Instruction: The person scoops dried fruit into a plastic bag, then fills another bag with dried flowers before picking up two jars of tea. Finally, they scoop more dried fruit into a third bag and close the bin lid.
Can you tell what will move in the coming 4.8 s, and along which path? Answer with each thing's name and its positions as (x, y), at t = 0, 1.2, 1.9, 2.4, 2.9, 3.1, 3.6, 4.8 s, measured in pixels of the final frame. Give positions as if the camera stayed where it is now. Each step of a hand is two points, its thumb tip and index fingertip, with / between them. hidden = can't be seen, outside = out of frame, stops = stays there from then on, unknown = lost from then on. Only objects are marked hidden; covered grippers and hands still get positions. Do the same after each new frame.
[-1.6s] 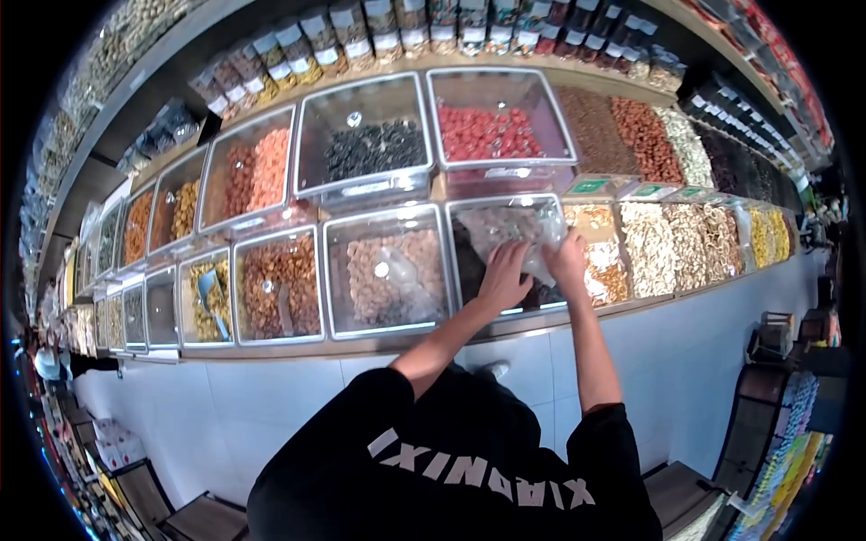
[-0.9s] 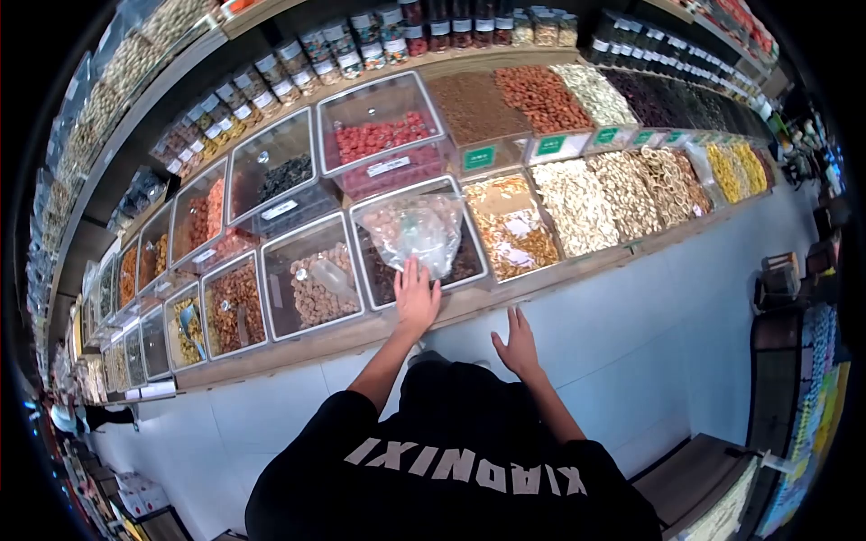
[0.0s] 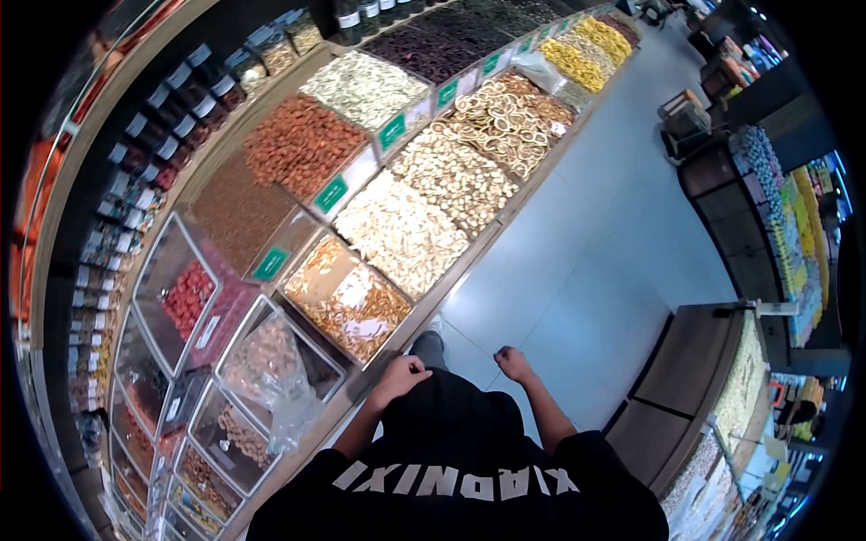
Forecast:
clear plastic bag for dried rose buds: (540, 72) (540, 72) (546, 67) (583, 31) (627, 79) (618, 116) (651, 132) (682, 99)
left hand: (428, 373)/(423, 370) (578, 137)/(572, 141) (543, 55)/(537, 53) (593, 8)/(590, 6) (648, 54)/(643, 51) (642, 99)/(643, 96) (663, 123)/(658, 112) (692, 102)/(692, 107)
right hand: (495, 356)/(500, 358) (626, 217)/(626, 224) (590, 125)/(590, 131) (617, 56)/(588, 47) (637, 74)/(624, 83) (633, 102)/(603, 99) (658, 135)/(650, 128) (698, 90)/(690, 78)

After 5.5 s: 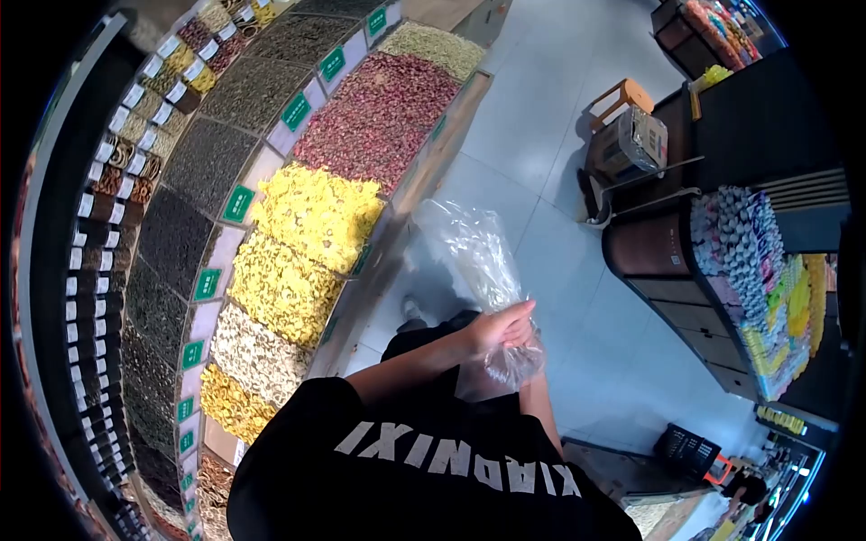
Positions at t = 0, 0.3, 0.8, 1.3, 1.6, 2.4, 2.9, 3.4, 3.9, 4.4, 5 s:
clear plastic bag for dried rose buds: (487, 298) (491, 224) (520, 157) (478, 105) (464, 82) (406, 74) (397, 86) (381, 49) (362, 29) (361, 18) (365, 4)
left hand: (529, 298)/(503, 326) (530, 197)/(516, 224) (446, 56)/(462, 79) (393, 80)/(413, 73) (464, 87)/(473, 95) (444, 71)/(425, 77) (422, 88)/(423, 93) (352, 60)/(346, 64) (317, 41)/(311, 45) (314, 27)/(312, 31) outside/(317, 3)
right hand: (527, 334)/(511, 324) (529, 264)/(518, 258) (556, 165)/(540, 161) (528, 94)/(516, 98) (497, 65)/(485, 72) (434, 37)/(420, 49) (425, 56)/(411, 54) (419, 3)/(414, 5) outside outside outside

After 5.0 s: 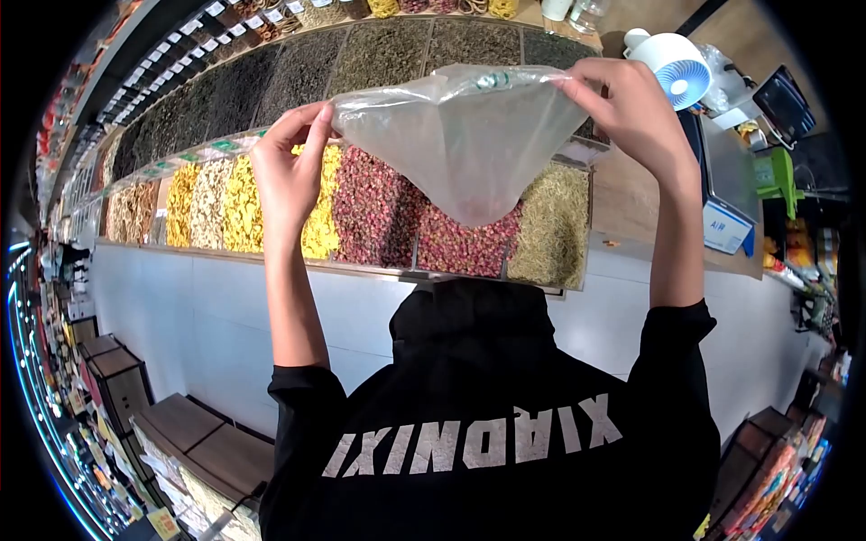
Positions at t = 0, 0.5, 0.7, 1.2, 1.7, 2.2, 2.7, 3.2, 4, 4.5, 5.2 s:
clear plastic bag for dried rose buds: (460, 133) (453, 118) (465, 142) (430, 201) (416, 199) (400, 205) stops
left hand: (328, 112)/(335, 106) (304, 123)/(313, 108) (472, 261)/(466, 251) (459, 236)/(442, 201) (407, 267)/(392, 237) (312, 314)/(294, 287) (243, 301)/(243, 289) (180, 296)/(179, 286) (135, 301)/(136, 290) (111, 274)/(109, 266) (101, 278)/(99, 268)
right hand: (561, 82)/(581, 94) (608, 69)/(598, 58) (623, 101)/(627, 67) (483, 224)/(483, 219) (441, 249)/(455, 214) (308, 291)/(296, 288) (236, 287)/(238, 310) (200, 285)/(202, 308) (156, 289)/(157, 300) (127, 269)/(128, 278) (113, 265)/(113, 275)

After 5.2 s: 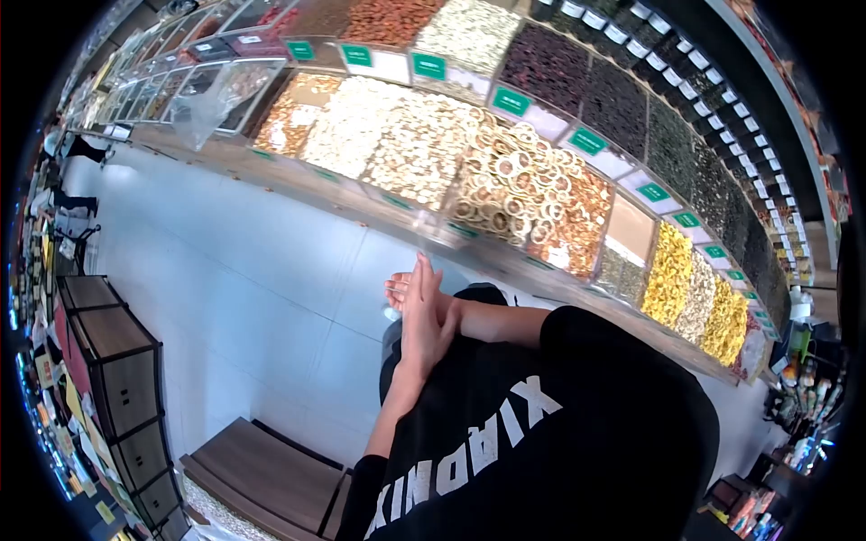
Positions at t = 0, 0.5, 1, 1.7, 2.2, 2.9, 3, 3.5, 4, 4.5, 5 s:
clear plastic bag for dried fruit: (216, 101) (216, 101) (216, 101) (221, 85) (222, 75) (234, 90) (232, 92) (227, 90) (233, 94) (230, 95) (218, 95)
left hand: (454, 303)/(438, 266) (328, 277)/(324, 258) (221, 208)/(215, 201) (196, 138)/(199, 129) (205, 102)/(213, 83) (215, 98)/(213, 107) (215, 101)/(214, 98) (208, 122)/(214, 106) (212, 119)/(214, 116) (208, 121)/(213, 112) (179, 153)/(183, 148)
right hand: (414, 255)/(397, 280) (307, 250)/(305, 267) (224, 149)/(227, 124) (210, 100)/(210, 98) (200, 85)/(210, 84) (236, 96)/(251, 97) (237, 95)/(253, 90) (212, 120)/(223, 105) (218, 124)/(228, 118) (208, 149)/(232, 137) (204, 126)/(211, 108)

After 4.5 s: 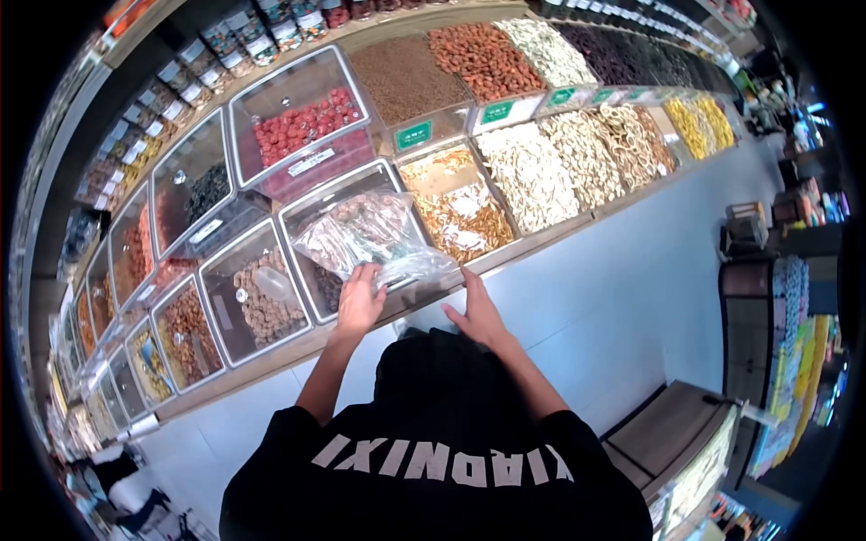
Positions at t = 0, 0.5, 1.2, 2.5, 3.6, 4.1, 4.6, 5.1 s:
clear plastic bag for dried fruit: (368, 239) (356, 251) (357, 245) (357, 245) (364, 241) (286, 170) (219, 251) (254, 300)
clear plastic bin lid: (253, 291) (253, 291) (243, 295) (163, 350) stops
left hand: (383, 288)/(380, 271) (403, 349)/(398, 341) (236, 336)/(216, 319) (162, 370)/(149, 367) (384, 276)/(395, 259) (199, 186)/(203, 165) (144, 239)/(162, 241) (244, 310)/(264, 305)
right hand: (445, 306)/(464, 270) (396, 293)/(384, 267) (235, 311)/(236, 288) (162, 368)/(154, 352) (456, 322)/(464, 291) (384, 250)/(408, 195) (249, 290)/(236, 264) (258, 298)/(256, 297)

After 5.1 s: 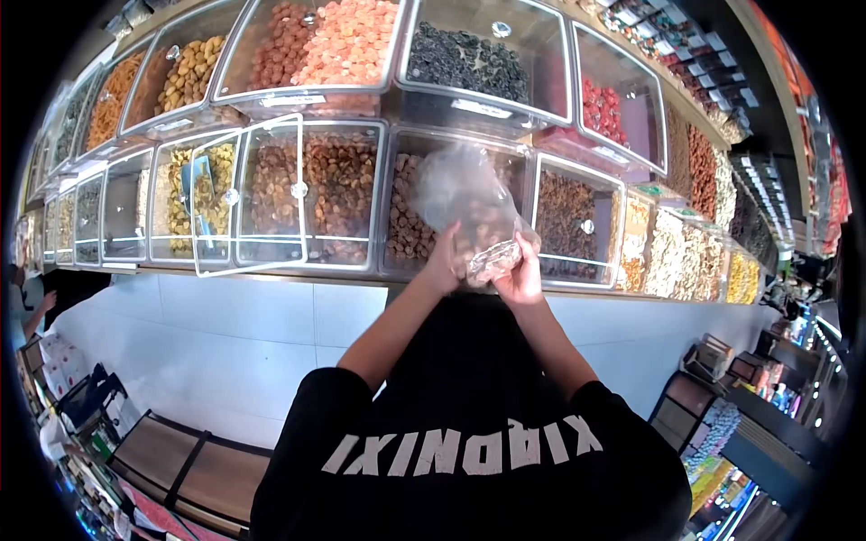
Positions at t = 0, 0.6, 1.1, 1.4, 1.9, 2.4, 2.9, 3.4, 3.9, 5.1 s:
clear plastic bag for dried fruit: (470, 216) (455, 219) (508, 223) (535, 228) (589, 238) (712, 264) (610, 234) (598, 232) (602, 247) (592, 241)
clear plastic bin lid: (250, 195) (250, 195) (250, 195) (250, 195) (250, 195) (250, 195) (250, 195) (250, 195) (250, 195) (391, 216)
left hand: (459, 223)/(478, 230) (435, 249)/(439, 243) (442, 238)/(429, 216) (458, 209)/(450, 197) (536, 249)/(530, 234) (680, 342)/(672, 311) (657, 339)/(668, 321) (574, 275)/(575, 251) (228, 266)/(227, 263) (317, 237)/(287, 218)
right hand: (519, 235)/(502, 226) (495, 222)/(491, 222) (556, 228)/(558, 221) (583, 204)/(581, 199) (634, 196)/(616, 193) (732, 217)/(721, 197) (657, 222)/(656, 211) (592, 237)/(612, 218) (582, 221)/(596, 205) (467, 268)/(449, 249)

